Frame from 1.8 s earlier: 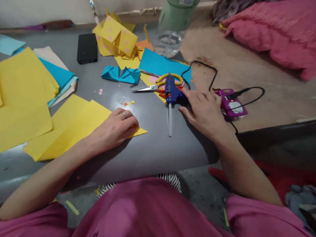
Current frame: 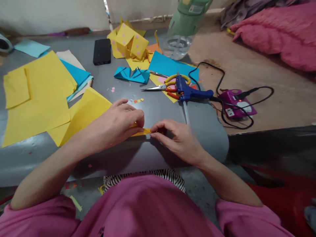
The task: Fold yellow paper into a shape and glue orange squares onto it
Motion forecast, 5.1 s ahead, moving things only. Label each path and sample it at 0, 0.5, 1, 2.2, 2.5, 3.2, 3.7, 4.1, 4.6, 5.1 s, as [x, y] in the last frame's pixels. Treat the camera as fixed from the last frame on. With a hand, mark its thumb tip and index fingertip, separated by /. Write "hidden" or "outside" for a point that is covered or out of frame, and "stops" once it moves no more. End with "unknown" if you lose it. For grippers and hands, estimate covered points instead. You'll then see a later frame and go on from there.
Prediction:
folded yellow paper: [94, 115] [94, 119] [91, 121] [92, 120] stops
left hand: [143, 126]/[138, 128] [140, 130]/[140, 129] [141, 130]/[136, 131] [141, 129]/[136, 132] [143, 130]/[138, 132] [141, 128]/[137, 132] [141, 129]/[137, 132] [142, 129]/[137, 132] [142, 129]/[138, 132] [136, 125]/[134, 126]
right hand: [152, 132]/[151, 133] [150, 136]/[147, 132] [150, 135]/[147, 135] [147, 142]/[145, 134] [151, 136]/[149, 131] [151, 135]/[145, 131] [150, 137]/[147, 133] stops

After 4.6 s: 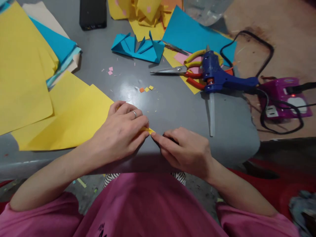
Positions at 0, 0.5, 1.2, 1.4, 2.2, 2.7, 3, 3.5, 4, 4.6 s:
folded yellow paper: [81, 117] [83, 116] [84, 118] [83, 116] [84, 115] [88, 114] [90, 112] [90, 112] [89, 112] [92, 118]
left hand: [149, 130]/[143, 131] [141, 123]/[138, 123] [120, 108]/[122, 103] [120, 109]/[111, 96] [130, 124]/[104, 100] [122, 119]/[103, 97] [119, 116]/[100, 95] [120, 116]/[102, 93] [118, 113]/[98, 89] [80, 97]/[84, 94]

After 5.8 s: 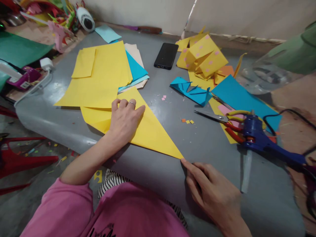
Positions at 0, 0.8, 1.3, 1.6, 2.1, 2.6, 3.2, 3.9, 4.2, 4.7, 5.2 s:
folded yellow paper: [133, 125] [130, 121] [129, 119] [128, 119] [127, 119] [128, 119] [135, 120] [148, 118] [148, 119] [149, 121] [140, 132]
left hand: [135, 111]/[142, 110] [154, 141]/[144, 111] [155, 142]/[146, 111] [159, 142]/[149, 111] [162, 137]/[148, 114] [160, 138]/[148, 111] [166, 139]/[152, 111] [172, 161]/[166, 134] [141, 150]/[134, 125] [132, 147]/[126, 124] [132, 151]/[136, 148]
right hand: [188, 170]/[181, 159] [188, 170]/[181, 161] [172, 173]/[179, 156] [163, 170]/[171, 155] [135, 170]/[147, 148] [122, 165]/[135, 144] [175, 161]/[185, 147] [184, 157]/[183, 146] [182, 155]/[184, 145] [178, 161]/[182, 153] [192, 167]/[190, 156]

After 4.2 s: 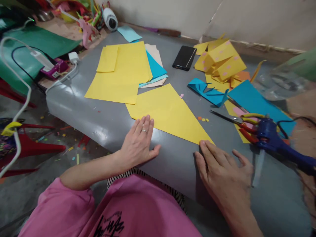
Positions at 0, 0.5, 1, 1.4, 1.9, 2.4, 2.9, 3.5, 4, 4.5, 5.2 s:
folded yellow paper: [167, 115] [169, 116] [160, 125] [218, 53] [169, 125] [176, 112] [181, 108] stops
left hand: [158, 143]/[152, 120] [151, 139]/[145, 118] [152, 142]/[155, 140] [168, 61]/[160, 79] [162, 108]/[164, 101] [137, 140]/[141, 126] [150, 104]/[149, 106] [148, 108]/[143, 104] [147, 108]/[149, 93] [147, 108]/[148, 93] [148, 110]/[169, 118]
right hand: [198, 150]/[201, 142] [195, 155]/[198, 149] [209, 161]/[206, 151] [283, 157]/[245, 103] [211, 134]/[201, 118] [199, 129]/[192, 134] [196, 122]/[197, 131] [194, 121]/[200, 116] [195, 121]/[204, 115] [193, 126]/[199, 119] [193, 126]/[195, 119]

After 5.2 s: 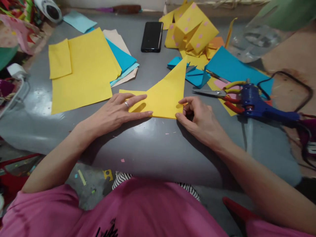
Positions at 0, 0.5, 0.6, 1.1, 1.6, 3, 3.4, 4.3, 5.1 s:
folded yellow paper: [160, 99] [160, 98] [160, 99] [160, 98] [159, 99] [162, 106] [165, 91] [140, 128] [136, 136]
blue hot glue gun: [260, 107] [260, 107] [260, 107] [260, 107] [260, 107] [260, 107] [260, 107] [260, 107] [252, 105]
left hand: [126, 111]/[151, 113] [131, 117]/[149, 115] [141, 121]/[149, 117] [161, 133]/[157, 117] [142, 139]/[132, 112] [137, 121]/[131, 119] [105, 88]/[105, 90] [144, 80]/[135, 89] [156, 136]/[153, 107]
right hand: [178, 113]/[179, 105] [179, 113]/[176, 106] [179, 113]/[175, 107] [167, 128]/[158, 118] [171, 132]/[168, 119] [182, 114]/[176, 113] [257, 54]/[220, 76] [170, 141]/[174, 151] [265, 115]/[257, 101]

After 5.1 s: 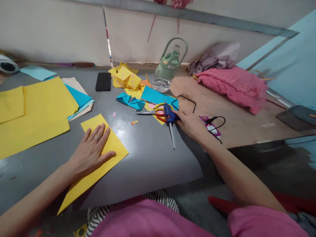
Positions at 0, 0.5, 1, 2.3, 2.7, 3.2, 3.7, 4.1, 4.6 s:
folded yellow paper: [96, 157] [97, 156] [96, 154] [101, 166] [88, 165] [82, 165] [82, 163] [84, 156] [82, 155]
blue hot glue gun: [171, 115] [184, 115] hidden [184, 116] stops
slim metal craft knife: hidden hidden hidden [160, 96] [129, 131] [129, 135] [130, 139] stops
left hand: [114, 152]/[110, 128] [114, 150]/[110, 129] [116, 152]/[110, 129] [108, 144]/[107, 131] [109, 143]/[115, 138] [113, 140]/[115, 143] [116, 138]/[118, 137] [118, 139]/[123, 134] [117, 141]/[124, 135]
right hand: [177, 119]/[172, 112] [190, 117]/[188, 112] [160, 110]/[156, 108] [154, 99]/[156, 96] [127, 130]/[132, 123] [129, 131]/[136, 126] [131, 138]/[130, 138] [130, 141]/[128, 142] [132, 140]/[130, 141]

